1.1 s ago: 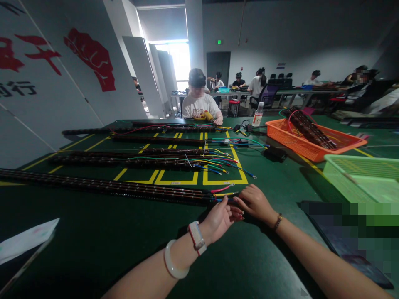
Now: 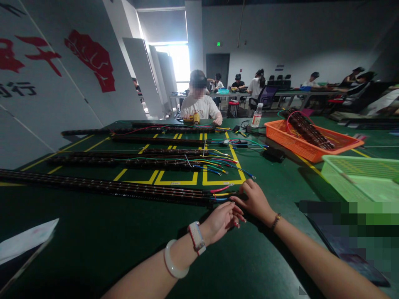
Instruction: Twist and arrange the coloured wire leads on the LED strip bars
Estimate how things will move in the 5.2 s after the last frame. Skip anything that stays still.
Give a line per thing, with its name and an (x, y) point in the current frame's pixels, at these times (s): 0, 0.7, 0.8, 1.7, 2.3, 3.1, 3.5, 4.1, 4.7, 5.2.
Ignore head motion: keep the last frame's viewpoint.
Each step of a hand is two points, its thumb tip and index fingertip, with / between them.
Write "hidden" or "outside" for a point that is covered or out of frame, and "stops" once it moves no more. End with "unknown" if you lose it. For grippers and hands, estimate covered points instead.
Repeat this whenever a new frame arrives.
left hand: (235, 203)/(240, 210) (236, 204)/(240, 210) (237, 204)/(243, 214) (238, 202)/(250, 216) (225, 193)/(235, 195) (221, 192)/(235, 196) (221, 192)/(236, 199) (221, 192)/(241, 199) (224, 193)/(240, 202) (224, 192)/(237, 204)
right hand: (232, 197)/(239, 194) (224, 199)/(225, 191) (224, 198)/(227, 195) (225, 200)/(227, 199) (229, 198)/(224, 196) (232, 200)/(229, 193) (234, 199)/(238, 199) (232, 188)/(237, 196) (229, 179)/(232, 187) (225, 177)/(229, 184)

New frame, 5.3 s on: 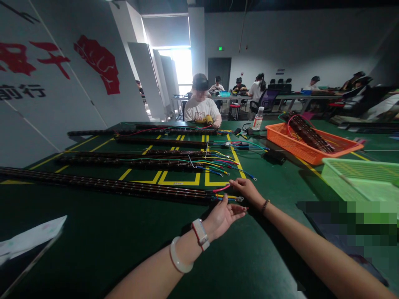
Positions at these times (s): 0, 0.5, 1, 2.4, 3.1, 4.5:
left hand: (226, 193)/(239, 205) (226, 193)/(239, 204) (228, 197)/(238, 204) (239, 201)/(245, 215) (238, 201)/(245, 215) (226, 193)/(237, 199)
right hand: (230, 181)/(235, 189) (237, 196)/(244, 203) (234, 186)/(242, 194) (237, 194)/(244, 196) (226, 200)/(231, 196) (234, 200)/(230, 201)

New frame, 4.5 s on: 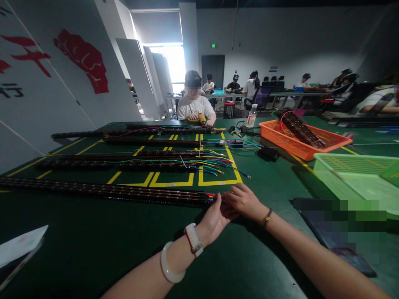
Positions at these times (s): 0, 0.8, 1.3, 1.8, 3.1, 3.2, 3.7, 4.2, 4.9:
left hand: (219, 193)/(231, 199) (220, 192)/(233, 198) (219, 192)/(236, 199) (220, 192)/(235, 201) (221, 195)/(233, 203) (222, 195)/(232, 203) (221, 195)/(234, 205) (225, 196)/(236, 208) (231, 203)/(237, 212)
right hand: (228, 200)/(224, 201) (230, 201)/(232, 196) (228, 189)/(234, 198) (218, 171)/(223, 178) (226, 185)/(232, 193) (226, 184)/(232, 192) (232, 191)/(241, 202) (230, 198)/(237, 204) (228, 198)/(237, 201)

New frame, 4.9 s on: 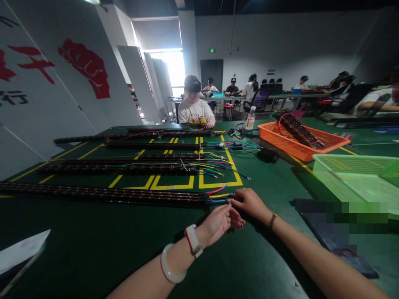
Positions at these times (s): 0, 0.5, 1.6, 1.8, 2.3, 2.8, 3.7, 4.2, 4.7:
left hand: (231, 205)/(237, 214) (235, 208)/(235, 214) outside outside (261, 291)/outside (259, 246)/(258, 269) (223, 201)/(231, 203) outside outside
right hand: (228, 200)/(237, 203) (235, 189)/(239, 197) (219, 207)/(216, 192) (218, 206)/(216, 198) (217, 205)/(220, 201) (217, 204)/(224, 203) (221, 200)/(223, 201) (219, 202)/(220, 200) (220, 202)/(220, 199)

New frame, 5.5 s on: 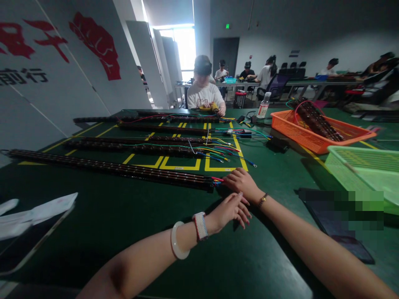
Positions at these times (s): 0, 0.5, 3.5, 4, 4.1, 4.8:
left hand: (241, 192)/(249, 205) (225, 179)/(230, 183) (246, 204)/(248, 199) unknown
right hand: (224, 183)/(224, 181) (227, 184)/(225, 185) (212, 207)/(211, 185) (196, 250)/(195, 215) (196, 250)/(195, 216) (224, 186)/(221, 179)

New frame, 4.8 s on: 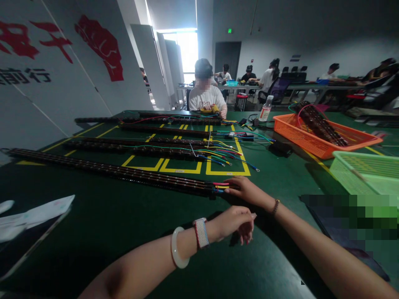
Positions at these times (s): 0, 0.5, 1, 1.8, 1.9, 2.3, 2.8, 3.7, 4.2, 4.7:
left hand: (255, 214)/(252, 226) (235, 193)/(244, 196) (225, 185)/(231, 189) (223, 182)/(238, 188) (222, 182)/(237, 188) (224, 180)/(240, 186) (225, 183)/(242, 194) (224, 182)/(236, 196) (226, 182)/(231, 200) (225, 182)/(231, 198)
right hand: (226, 191)/(223, 183) (226, 191)/(226, 190) (228, 191)/(225, 189) (231, 188)/(233, 187) (231, 187)/(233, 186) (233, 184)/(237, 186) (230, 179)/(237, 187) (237, 187)/(244, 196) (232, 176)/(235, 182) (236, 178)/(241, 187)

